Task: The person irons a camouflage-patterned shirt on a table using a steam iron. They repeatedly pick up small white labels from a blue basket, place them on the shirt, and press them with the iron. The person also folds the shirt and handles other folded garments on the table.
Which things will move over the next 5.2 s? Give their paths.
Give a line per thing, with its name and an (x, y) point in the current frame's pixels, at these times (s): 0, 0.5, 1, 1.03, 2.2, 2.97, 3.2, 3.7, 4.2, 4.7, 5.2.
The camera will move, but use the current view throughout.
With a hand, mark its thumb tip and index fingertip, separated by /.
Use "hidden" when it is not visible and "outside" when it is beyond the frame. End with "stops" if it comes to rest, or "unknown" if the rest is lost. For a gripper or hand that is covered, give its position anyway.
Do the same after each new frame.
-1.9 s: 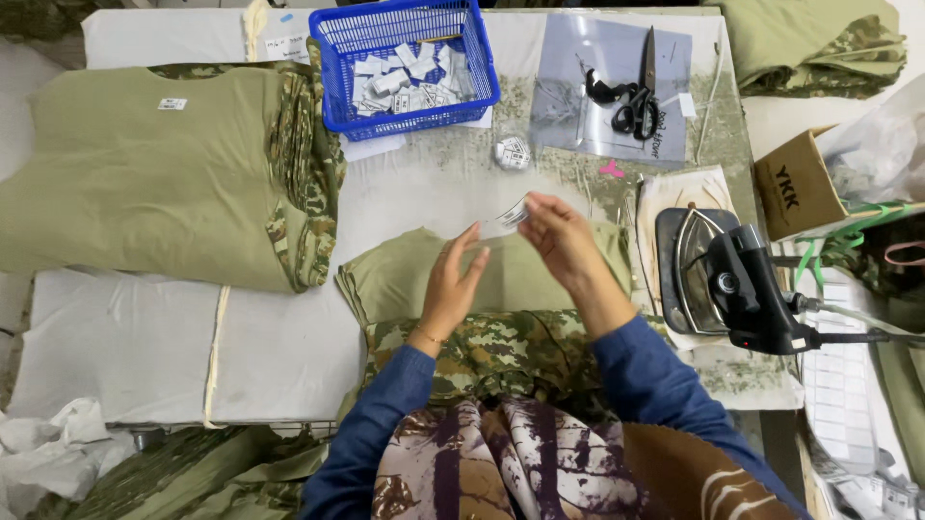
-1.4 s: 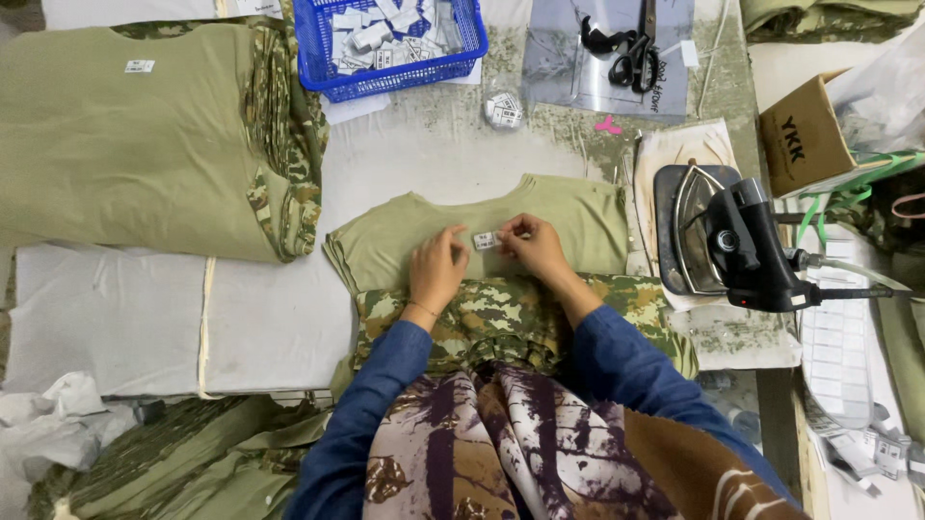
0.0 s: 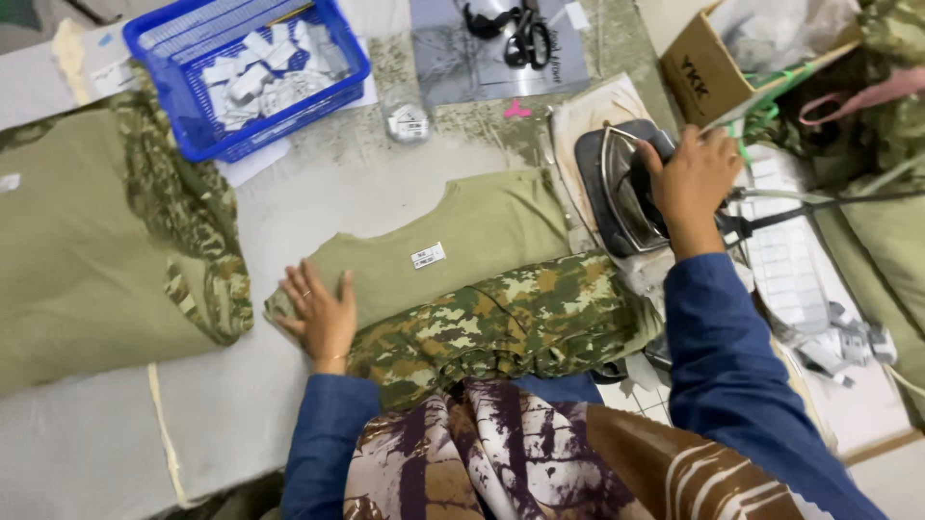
black steam iron: (665, 188) (466, 242) (535, 211) (554, 203) (669, 197) stops
olive and camouflage shirt panel: hidden hidden hidden hidden (445, 330) (422, 277) (424, 263) stops
left hand: (348, 275)/(303, 262) (308, 284)/(289, 268) (385, 311)/(374, 291) (386, 313)/(377, 294) (434, 347)/(434, 341) (346, 304)/(333, 304) (344, 253)/(332, 255) (337, 252)/(319, 225) (361, 269)/(327, 244) (362, 269)/(326, 243) (373, 254)/(353, 234)
right hand: (641, 147)/(689, 138) (426, 275)/(426, 233) (492, 183)/(516, 154) (516, 173)/(546, 154) (450, 332)/(463, 322) (534, 230)/(529, 213) (490, 206)/(503, 190) (461, 156)/(466, 142) (416, 125)/(414, 118) (422, 129)/(416, 117) (424, 145)/(427, 137)

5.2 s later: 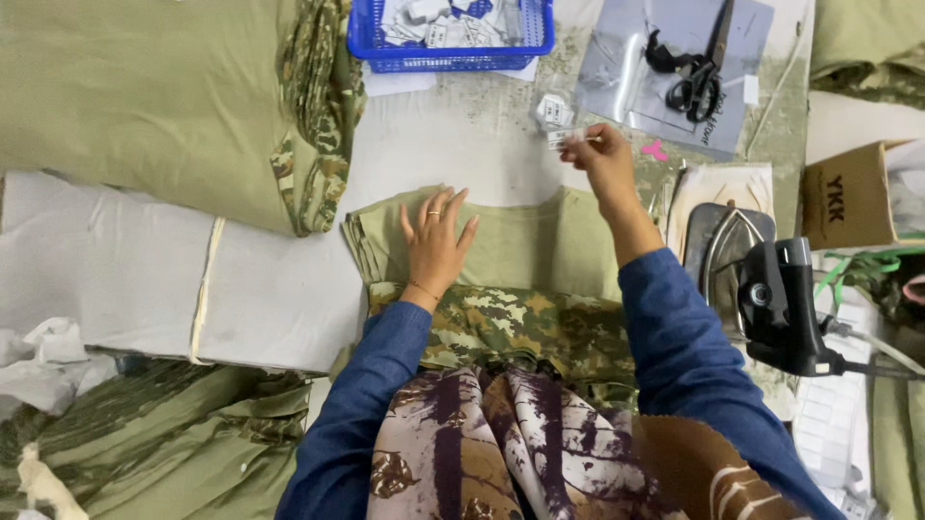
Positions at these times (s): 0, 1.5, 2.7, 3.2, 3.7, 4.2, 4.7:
small white label: (561, 139) (516, 250) (516, 250) (516, 250) (516, 250) hidden hidden
olive and camouflage shirt panel: hidden hidden hidden (506, 312) (501, 313) (512, 268) (508, 250)
left hand: (476, 219)/(466, 193) (456, 221)/(410, 196) (421, 248)/(401, 224) (510, 334)/(498, 311) (427, 311)/(437, 298) (446, 258)/(431, 254) (447, 208)/(436, 201)
right hand: (571, 143)/(577, 136) (777, 239)/(826, 248) (754, 228)/(790, 239) (522, 303)/(528, 309) (561, 357)/(566, 325) (621, 257)/(621, 253) (606, 219)/(609, 216)

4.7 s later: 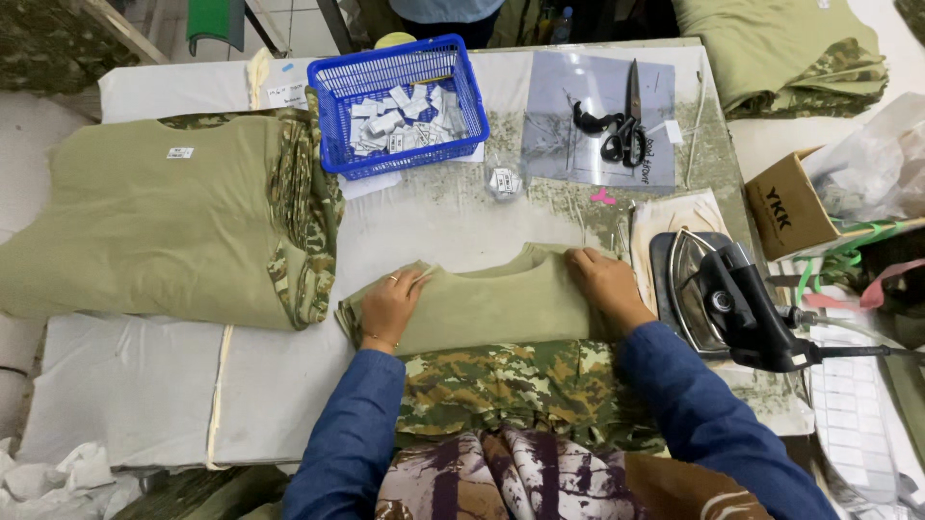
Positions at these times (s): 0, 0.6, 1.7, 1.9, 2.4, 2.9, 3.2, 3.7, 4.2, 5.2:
small white label: hidden hidden (477, 294) (469, 305) (468, 304) (463, 298) (454, 286) (468, 271) (505, 311) (493, 309)
left hand: (427, 281)/(417, 276) (449, 296)/(436, 265) (481, 299)/(487, 300) (467, 305)/(474, 306) (468, 303)/(474, 307) (468, 306)/(463, 294) (457, 292)/(452, 282) (474, 281)/(453, 247) (479, 320)/(465, 292) (486, 313)/(442, 268)
right hand: (571, 264)/(573, 261) (557, 207)/(567, 187) (485, 312)/(478, 288) (557, 309)/(554, 274) (606, 257)/(606, 256) (596, 266)/(595, 264) (570, 269)/(574, 261) (518, 269)/(522, 252) (510, 314)/(511, 304) (517, 304)/(537, 289)

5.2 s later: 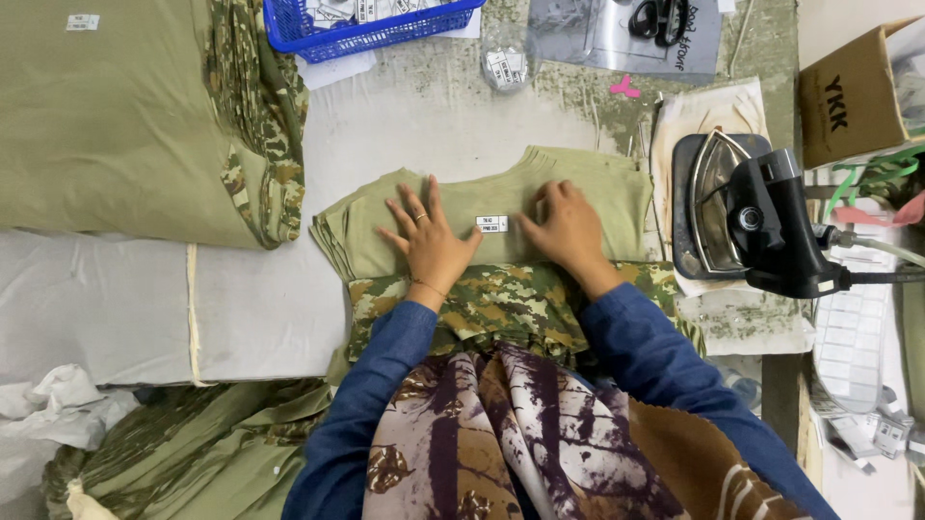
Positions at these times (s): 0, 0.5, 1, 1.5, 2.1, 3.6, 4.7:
black steam iron: (766, 220) (692, 204) (537, 212) (751, 217) (757, 223) stops
olive and camouflage shirt panel: hidden hidden hidden hidden (484, 277) (481, 222) (481, 222)
left hand: (479, 230)/(429, 177) (380, 214)/(348, 188) (356, 214)/(331, 190) (379, 217)/(347, 191) (459, 294)/(459, 286) (429, 209)/(411, 172) (472, 228)/(420, 186)
right hand: (515, 219)/(538, 201) (659, 175)/(693, 152) (490, 209)/(516, 174) (720, 172)/(804, 146) (519, 299)/(510, 275) (500, 66)/(500, 54) (501, 221)/(525, 209)

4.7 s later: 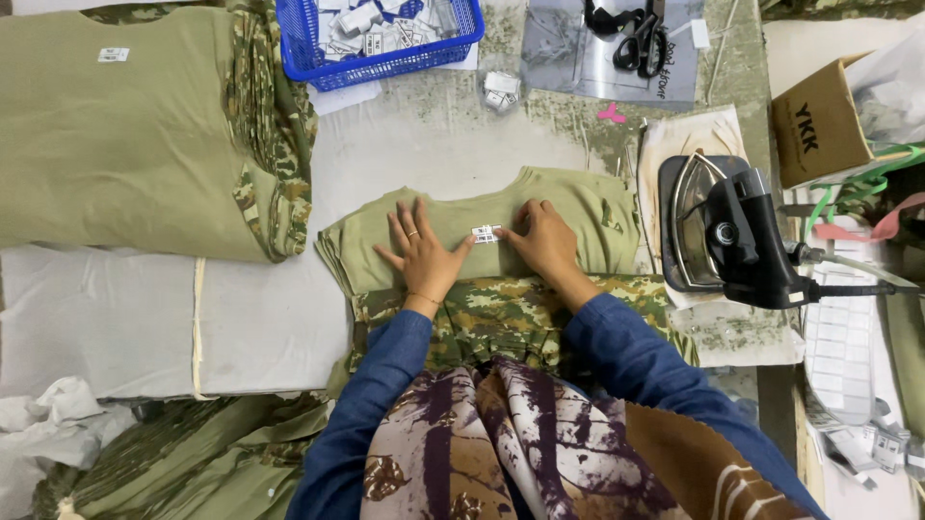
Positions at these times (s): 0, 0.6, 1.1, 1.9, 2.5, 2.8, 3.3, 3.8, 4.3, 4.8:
black steam iron: (739, 238) (739, 238) (670, 213) (693, 217) (735, 233) stops
olive and camouflage shirt panel: hidden hidden hidden hidden (484, 295) (481, 302) (486, 305) (486, 289) (486, 252) (481, 246)
left hand: (469, 242)/(420, 202) (464, 230)/(424, 194) (388, 231)/(358, 204) (363, 225)/(322, 210) (486, 308)/(479, 291) (477, 313)/(475, 304) (484, 331)/(474, 321) (458, 321)/(464, 306) (402, 242)/(395, 245) (414, 207)/(399, 204)
right hand: (498, 235)/(520, 224) (512, 233)/(532, 211) (637, 185)/(665, 166) (673, 160)/(714, 165) (489, 320)/(502, 318) (480, 340)/(494, 310) (500, 328)/(509, 318) (512, 310)/(511, 299) (584, 243)/(589, 227) (572, 186)/(571, 180)

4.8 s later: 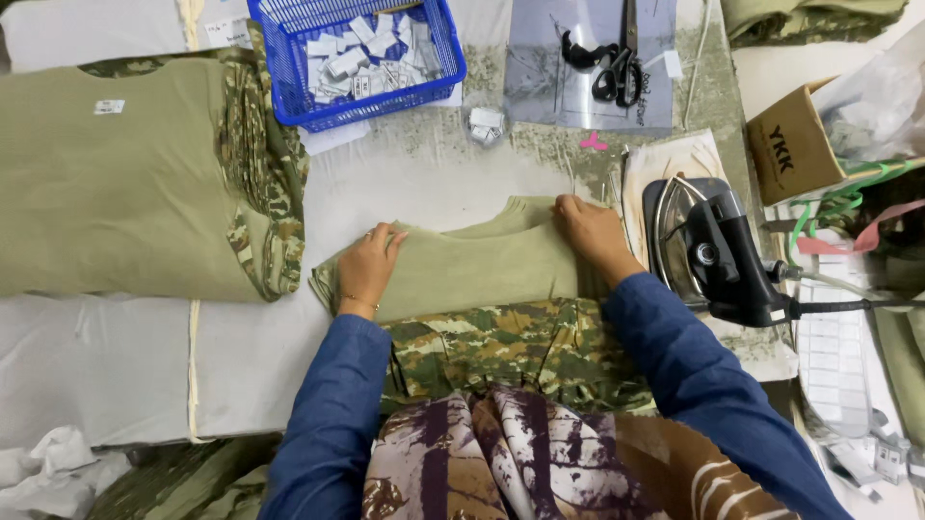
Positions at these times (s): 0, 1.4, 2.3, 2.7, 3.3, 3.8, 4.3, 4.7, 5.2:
black steam iron: (720, 256) (720, 256) (720, 256) (720, 256) (720, 256) (720, 256) (720, 256) (720, 256) (589, 229)
small white label: hidden hidden (437, 229) (501, 276) (495, 266) stops
left hand: (406, 238)/(391, 236) (440, 249)/(418, 215) (431, 237)/(432, 222) (484, 278)/(476, 253) (478, 274)/(420, 226) (483, 272)/(432, 224) (483, 271)/(424, 224) (452, 253)/(408, 221) (373, 255)/(344, 230)
right hand: (560, 210)/(558, 205) (508, 88)/(513, 81) (496, 116)/(504, 92) (505, 278)/(503, 265) (507, 269)/(531, 259) (506, 266)/(531, 259) (510, 264)/(535, 257) (596, 228)/(624, 210) (564, 246)/(579, 206)

